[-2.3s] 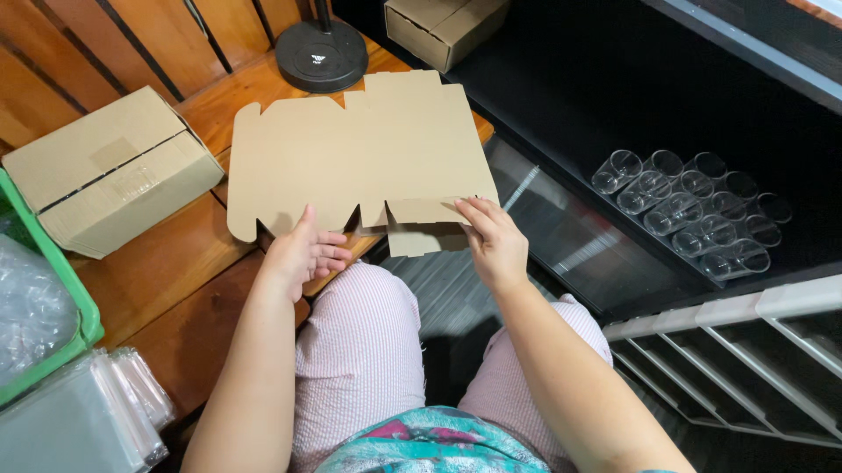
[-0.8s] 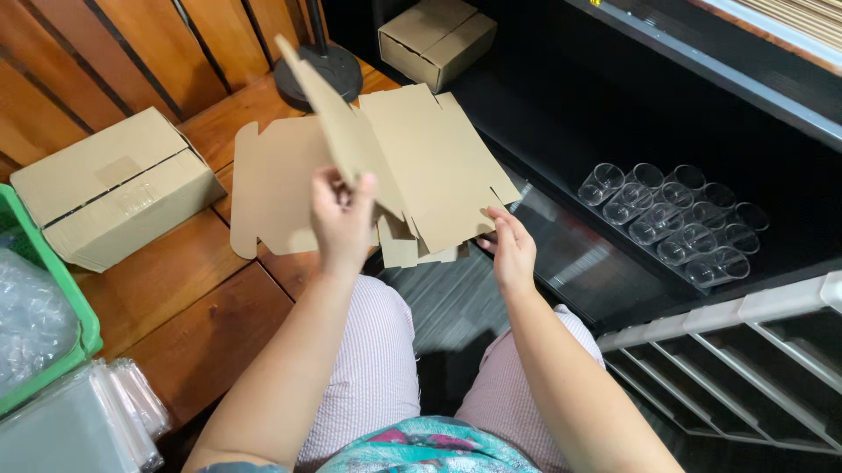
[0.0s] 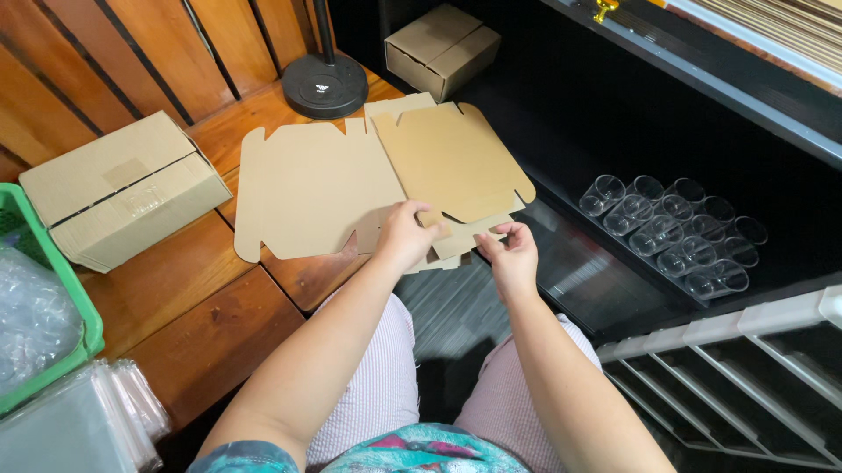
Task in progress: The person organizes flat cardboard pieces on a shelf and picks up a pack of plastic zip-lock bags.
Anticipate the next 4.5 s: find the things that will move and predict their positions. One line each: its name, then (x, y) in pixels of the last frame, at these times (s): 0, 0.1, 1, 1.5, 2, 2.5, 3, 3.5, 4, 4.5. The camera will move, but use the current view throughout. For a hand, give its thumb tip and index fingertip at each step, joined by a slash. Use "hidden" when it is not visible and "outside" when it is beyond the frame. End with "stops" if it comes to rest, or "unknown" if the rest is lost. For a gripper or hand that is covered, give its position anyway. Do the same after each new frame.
large flat cardboard box blank: (447, 164) (448, 165) (460, 166) (469, 171) (498, 179) (506, 168) (559, 100) outside outside outside
left hand: (444, 226)/(427, 210) (437, 215)/(419, 204) (470, 205)/(453, 189) (455, 196)/(440, 184) (438, 180)/(422, 170) (412, 168)/(403, 162) (355, 123)/(356, 129) outside outside outside
right hand: (479, 233)/(497, 229) (481, 234)/(498, 224) (501, 224)/(516, 223) (502, 233)/(527, 229) (537, 241)/(564, 233) (555, 249)/(583, 236) (645, 240)/(681, 197) outside outside outside

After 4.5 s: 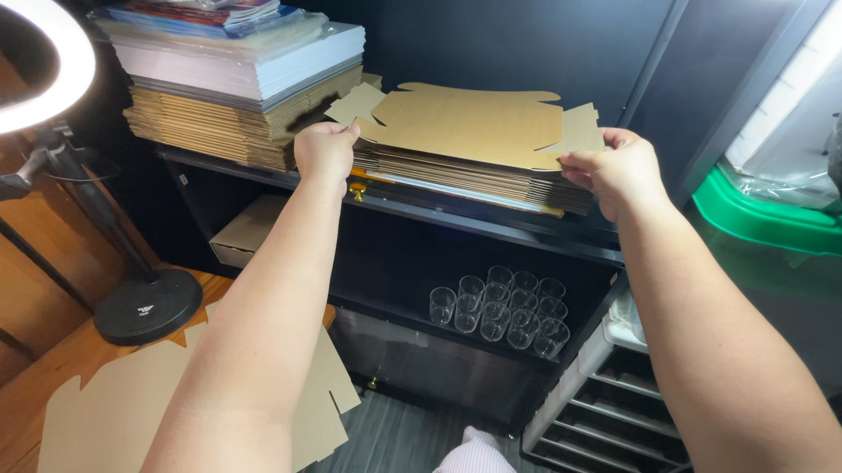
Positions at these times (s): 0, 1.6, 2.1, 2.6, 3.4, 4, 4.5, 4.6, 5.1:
large flat cardboard box blank: (467, 125) (432, 185) stops
narrower flat cardboard box blank: (309, 401) (309, 401) (309, 401) (309, 401) (203, 397) (216, 395) (230, 399) (228, 376) (262, 377)
left hand: (358, 126)/(348, 130) (304, 388)/(292, 376) (302, 407)/(292, 398) (319, 424)/(304, 409) (321, 435)/(321, 438) (321, 414)/(321, 413) (246, 432)/(237, 439) (243, 437)/(234, 435) (307, 444)/(327, 446)

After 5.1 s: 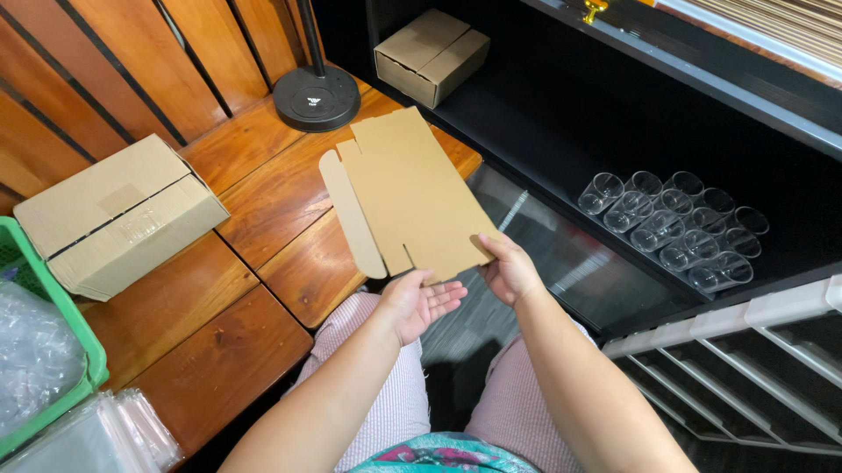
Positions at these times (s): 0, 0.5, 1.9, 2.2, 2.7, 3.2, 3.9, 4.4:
narrower flat cardboard box blank: (408, 197) (421, 190) (421, 195) (426, 197) (425, 200) (461, 177) outside outside
left hand: (432, 269)/(447, 278) (453, 271)/(458, 285) (371, 204)/(331, 196) (371, 213)/(337, 190) (373, 228)/(352, 199) (378, 228)/(354, 187) outside outside
right hand: (476, 234)/(478, 226) (452, 250)/(452, 252) (470, 248)/(473, 249) (468, 251)/(478, 240) (478, 266)/(531, 235) (525, 270)/(556, 222) outside outside

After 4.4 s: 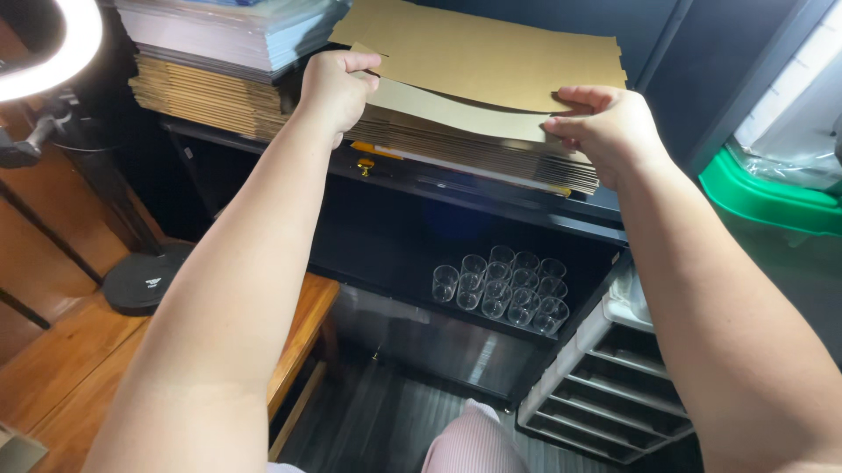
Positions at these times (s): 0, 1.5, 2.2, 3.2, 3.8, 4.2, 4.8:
narrower flat cardboard box blank: (480, 68) (483, 110) (482, 111) (489, 110) (489, 110) hidden hidden
left hand: (370, 83)/(377, 59) (398, 116)/(389, 102) (393, 114)/(396, 121) (306, 406)/(302, 391) (326, 456)/(306, 456) outside/(296, 464) outside
right hand: (544, 127)/(560, 94) (544, 151)/(556, 121) (545, 152)/(549, 142) (409, 362)/(406, 354) (387, 443)/(388, 434) (385, 436)/(391, 426) (378, 415)/(381, 410)

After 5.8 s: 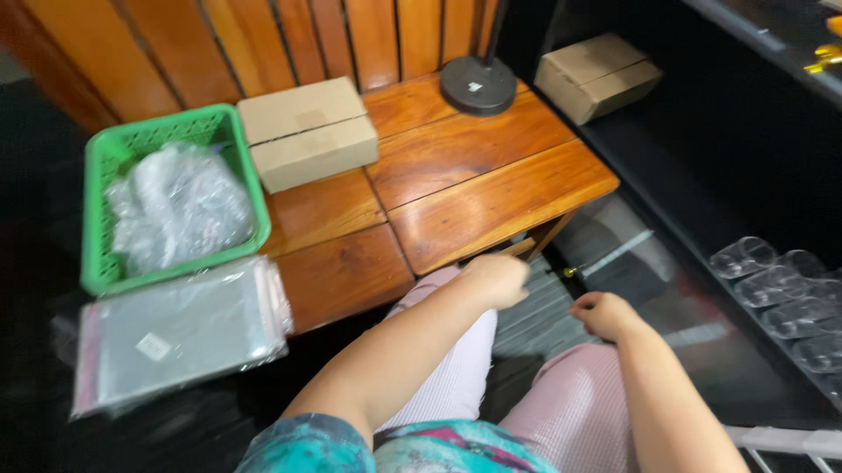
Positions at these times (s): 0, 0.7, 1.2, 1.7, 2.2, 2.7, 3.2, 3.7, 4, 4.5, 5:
stack of clear plastic bag packs: (180, 340) (180, 340) (187, 329) (201, 344) (251, 344) (389, 266) (514, 173) (533, 154) stops
single pack of clear zip-lock bags: (174, 335) (174, 335) (183, 324) (197, 339) (248, 339) (388, 260) (515, 168) (534, 149) stops
left hand: (525, 293)/(517, 286) (57, 313)/(29, 300) (127, 338)/(134, 338) (143, 338)/(146, 341) (187, 342)/(195, 339) (326, 266)/(324, 246) (468, 150)/(457, 138) (504, 146)/(484, 111) (497, 148)/(486, 116) (499, 152)/(497, 134) (500, 151)/(494, 134)
right hand: (572, 310)/(572, 310) (390, 261)/(389, 263) (270, 295)/(284, 292) (251, 329)/(267, 317) (309, 317)/(307, 312) (447, 253)/(441, 249) (553, 177)/(561, 187) (573, 157)/(586, 165) (570, 164)/(596, 138) (544, 167)/(549, 151) (579, 176)/(590, 158)

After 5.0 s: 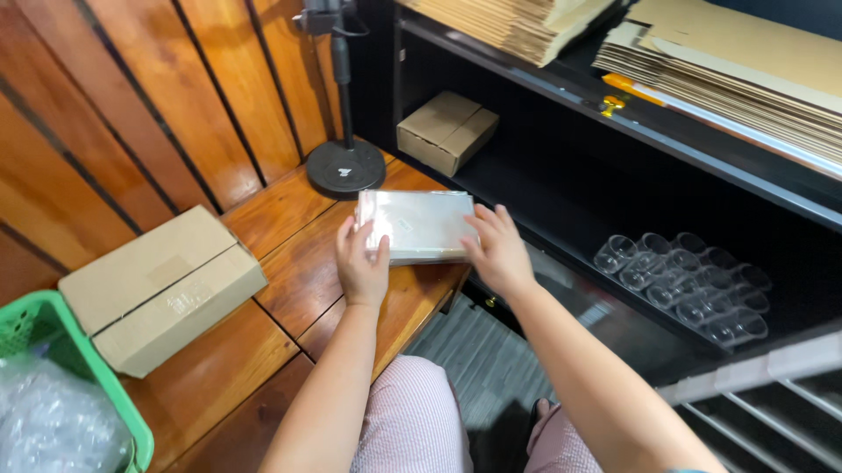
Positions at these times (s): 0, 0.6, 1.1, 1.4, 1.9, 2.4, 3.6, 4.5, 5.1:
stack of clear plastic bag packs: (416, 229) (433, 238) stops
single pack of clear zip-lock bags: (416, 222) (419, 218) (419, 218) (419, 218) (419, 218) (419, 218) (421, 220) (428, 220) (594, 135)
left hand: (384, 239)/(372, 226) (342, 256)/(327, 257) (372, 282)/(353, 275) (376, 287)/(364, 277) (366, 298)/(366, 297) (377, 304)/(377, 303) (373, 246)/(363, 235) (376, 243)/(363, 238) (511, 153)/(495, 139)
right hand: (464, 239)/(466, 219) (607, 384)/(602, 377) (640, 427)/(645, 429) (652, 430)/(651, 436) (660, 417)/(646, 405) (632, 401)/(624, 392) (475, 234)/(480, 228) (479, 239)/(485, 228) (684, 173)/(694, 153)

